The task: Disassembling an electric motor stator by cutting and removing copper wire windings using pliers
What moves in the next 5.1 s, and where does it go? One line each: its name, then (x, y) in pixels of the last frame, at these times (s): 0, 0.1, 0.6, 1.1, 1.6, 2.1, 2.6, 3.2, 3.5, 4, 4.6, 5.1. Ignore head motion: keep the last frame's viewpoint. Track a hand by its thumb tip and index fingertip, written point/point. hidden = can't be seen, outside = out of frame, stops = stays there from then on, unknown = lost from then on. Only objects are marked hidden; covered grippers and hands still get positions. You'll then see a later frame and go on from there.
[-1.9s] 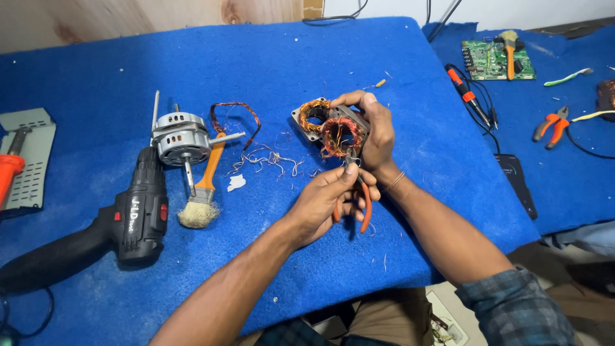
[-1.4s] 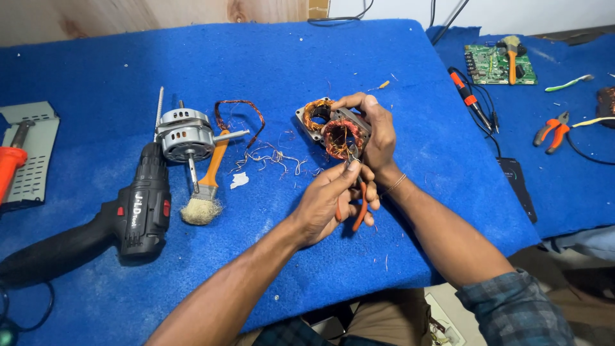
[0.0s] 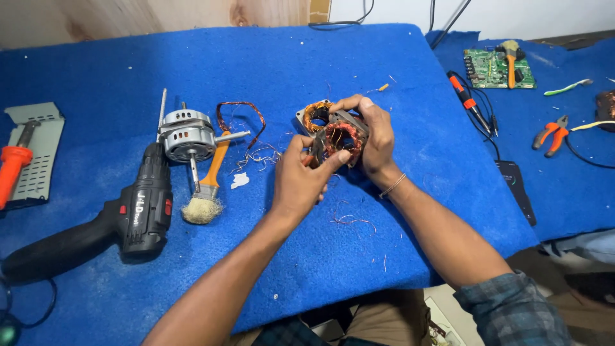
small orange-handled cutting pliers: (316, 157) (316, 156) (309, 150) (323, 160) (302, 145) (317, 139) (320, 138) (333, 172) (333, 172) (332, 169) (323, 162) (322, 163)
stator with reddish copper windings: (344, 138) (342, 139) (346, 140) (347, 140) (360, 132) (358, 134) (357, 134) (356, 136) (355, 136) (356, 136) (356, 136) (353, 140)
left hand: (350, 154)/(324, 152) (346, 151)/(322, 147) (320, 146)/(318, 159) (340, 161)/(333, 170) (329, 148)/(329, 138) (321, 144)/(322, 148) (321, 138)/(326, 137) (336, 159)/(351, 160) (335, 157)/(350, 159) (334, 155)/(348, 161) (328, 152)/(339, 158) (327, 150)/(338, 158)
right hand: (366, 100)/(333, 111) (367, 103)/(332, 112) (362, 106)/(332, 116) (360, 106)/(333, 118) (369, 94)/(335, 101) (364, 97)/(333, 103) (365, 98)/(335, 104) (363, 101)/(334, 105) (362, 104)/(334, 108) (360, 104)/(331, 110) (359, 104)/(333, 111) (356, 109)/(332, 115)

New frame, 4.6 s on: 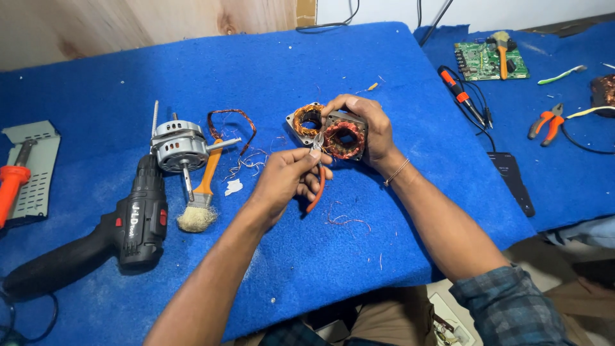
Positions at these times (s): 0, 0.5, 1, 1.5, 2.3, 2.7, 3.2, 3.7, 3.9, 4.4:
small orange-handled cutting pliers: (314, 163) (313, 165) (307, 155) (303, 154) (298, 158) (296, 158) (287, 152) (287, 144) (290, 145) (291, 153)
stator with reddish copper windings: (344, 136) (341, 141) (341, 141) (341, 141) (333, 157) (333, 155) (330, 157) stops
left hand: (318, 154)/(330, 159) (317, 152)/(329, 159) (307, 143)/(319, 147) (323, 146)/(331, 151) (320, 138)/(321, 165) (312, 142)/(322, 163) (304, 160)/(303, 160) (303, 148)/(305, 149) (305, 147)/(308, 157) (307, 145)/(306, 164)
right hand: (344, 105)/(320, 113) (342, 110)/(320, 117) (341, 109)/(319, 118) (341, 109)/(319, 117) (322, 130)/(307, 139) (316, 140)/(304, 141) (318, 151)/(309, 145) (310, 141)/(312, 137) (315, 131)/(315, 130) (312, 131)/(312, 131)

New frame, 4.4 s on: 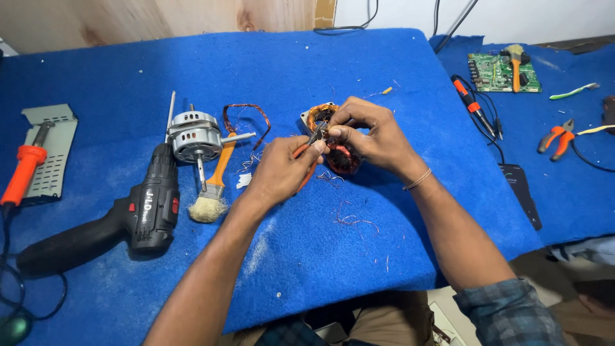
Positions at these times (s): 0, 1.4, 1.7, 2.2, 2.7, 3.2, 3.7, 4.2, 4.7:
small orange-handled cutting pliers: (307, 150) (312, 144) (311, 144) (310, 143) (311, 145) (302, 144) (303, 139) (289, 132) (286, 138)
stator with reddish copper windings: (342, 157) (343, 156) (340, 157) (339, 157) (337, 158) (333, 159) (333, 158) (332, 168) (331, 158)
left hand: (323, 144)/(320, 162) (328, 143)/(325, 161) (327, 144)/(325, 161) (326, 140)/(323, 164) (333, 142)/(323, 162) (313, 145)/(307, 153) (301, 140)/(293, 149) (295, 138)/(284, 148) (301, 133)/(307, 139)
right hand: (329, 130)/(329, 130) (330, 127)/(333, 129) (329, 127)/(332, 129) (328, 128)/(331, 130) (327, 127)/(333, 128) (324, 133)/(325, 138) (321, 140)/(326, 141) (310, 150)/(320, 163) (335, 100)/(334, 120)

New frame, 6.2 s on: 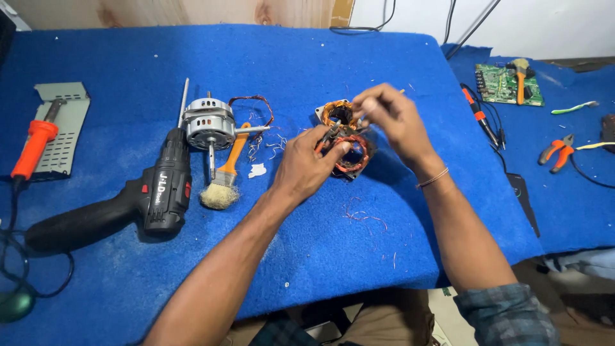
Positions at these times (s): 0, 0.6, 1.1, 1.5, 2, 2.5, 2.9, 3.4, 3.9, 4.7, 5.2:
small orange-handled cutting pliers: (324, 142) (327, 140) (329, 140) (331, 139) (330, 136) (316, 130) (317, 129) (316, 130) (318, 131) (345, 146) (327, 136)
stator with reddish copper windings: (351, 155) (353, 152) (353, 153) (356, 149) (350, 148) (342, 146) (342, 146) (342, 146) (342, 146) (354, 153) (356, 153)
left hand: (348, 145)/(342, 135) (347, 146)/(339, 135) (346, 144)/(338, 135) (352, 144)/(340, 132) (352, 144)/(341, 131) (347, 127)/(343, 114) (345, 130)/(345, 116) (341, 133)/(342, 117) (349, 137)/(345, 118) (353, 148)/(352, 138) (359, 151)/(358, 137)
right hand: (363, 103)/(356, 99) (365, 104)/(362, 107) (361, 130)/(346, 105) (375, 132)/(363, 141) (395, 111)/(376, 103) (382, 104)/(368, 114) (379, 106)/(367, 118) (382, 102)/(367, 116) (405, 89)/(397, 110) (354, 121)/(358, 133) (355, 115)/(363, 128)

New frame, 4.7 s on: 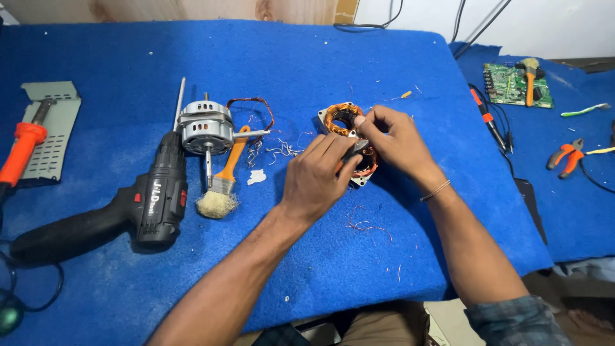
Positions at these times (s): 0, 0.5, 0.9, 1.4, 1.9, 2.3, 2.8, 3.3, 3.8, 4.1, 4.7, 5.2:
small orange-handled cutting pliers: (349, 154) (330, 144) (236, 111) (309, 131) (327, 145) (333, 146) (339, 152) (332, 153) stops
left hand: (358, 156)/(356, 145) (364, 161)/(364, 145) (271, 96)/(261, 93) (326, 134)/(322, 130) (336, 153)/(331, 142) (337, 154)/(334, 148) (338, 157)/(333, 151) (340, 155)/(334, 147) (338, 157)/(335, 147) (340, 158)/(339, 144) stops
right hand: (359, 126)/(362, 139) (360, 119)/(367, 133) (360, 117)/(368, 135) (351, 126)/(357, 134) (338, 149)/(343, 139) (347, 148)/(346, 139) (350, 149)/(345, 138) (355, 136)/(355, 137) stops

